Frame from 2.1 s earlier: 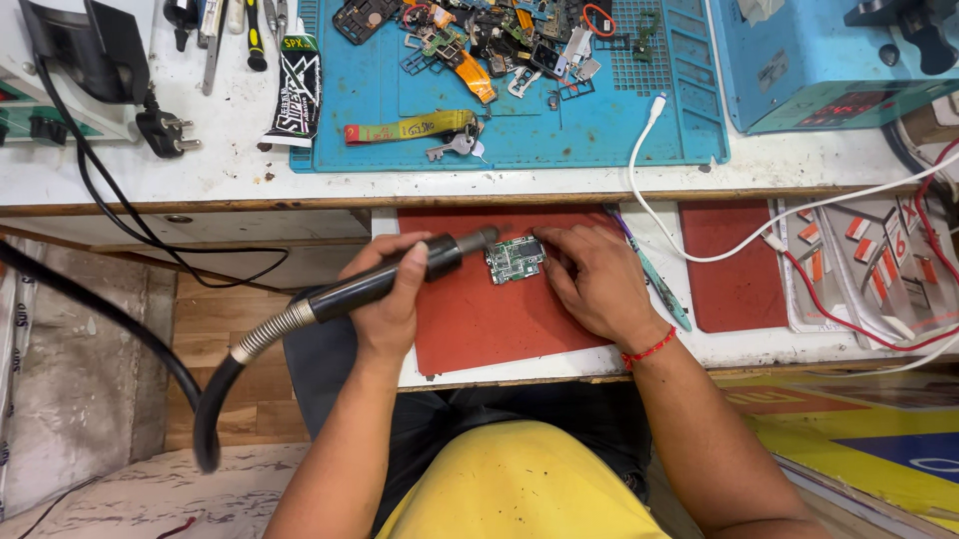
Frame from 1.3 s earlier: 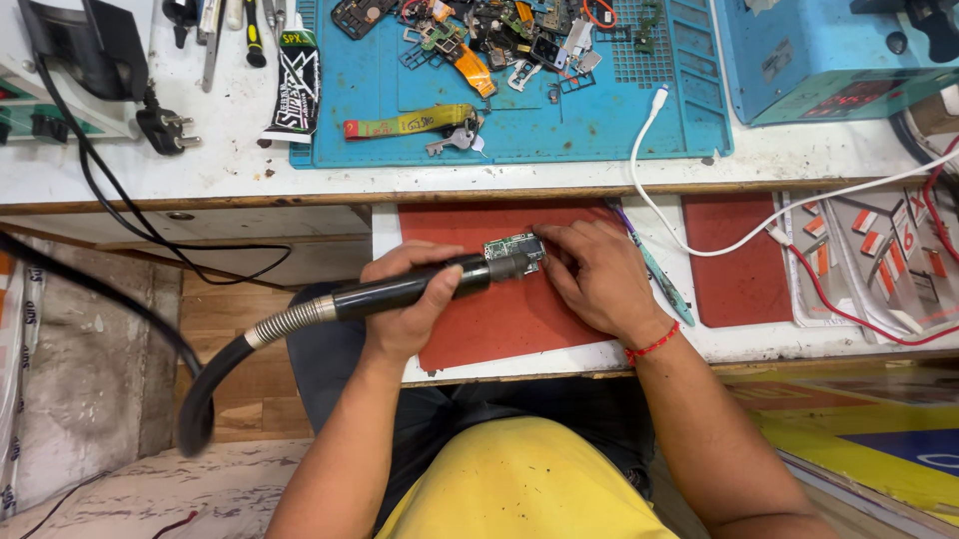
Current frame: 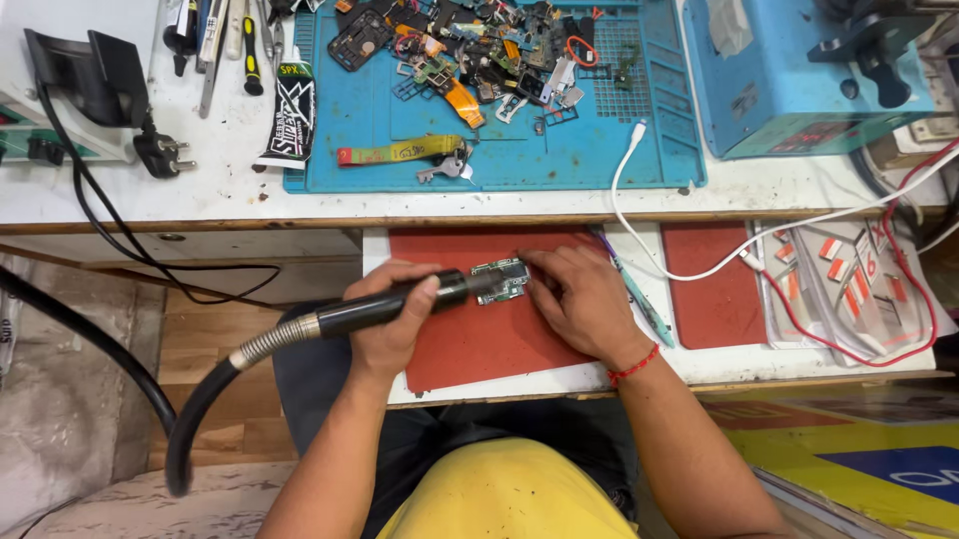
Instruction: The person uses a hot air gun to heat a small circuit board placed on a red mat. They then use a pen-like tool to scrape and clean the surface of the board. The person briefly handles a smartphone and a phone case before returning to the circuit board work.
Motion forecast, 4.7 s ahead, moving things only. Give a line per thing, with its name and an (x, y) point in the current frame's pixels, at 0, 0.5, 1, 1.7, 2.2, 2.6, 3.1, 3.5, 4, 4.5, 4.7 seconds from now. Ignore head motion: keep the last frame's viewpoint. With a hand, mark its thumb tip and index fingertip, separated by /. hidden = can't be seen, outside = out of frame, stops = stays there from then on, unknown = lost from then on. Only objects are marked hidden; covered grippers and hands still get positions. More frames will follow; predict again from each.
left hand: (432, 283)/(432, 272) (426, 278)/(428, 269) (420, 282)/(423, 269) (411, 276)/(414, 272) (414, 285)/(418, 278) (423, 282)/(426, 273) (430, 284)/(431, 272) (432, 279)/(431, 270) stops

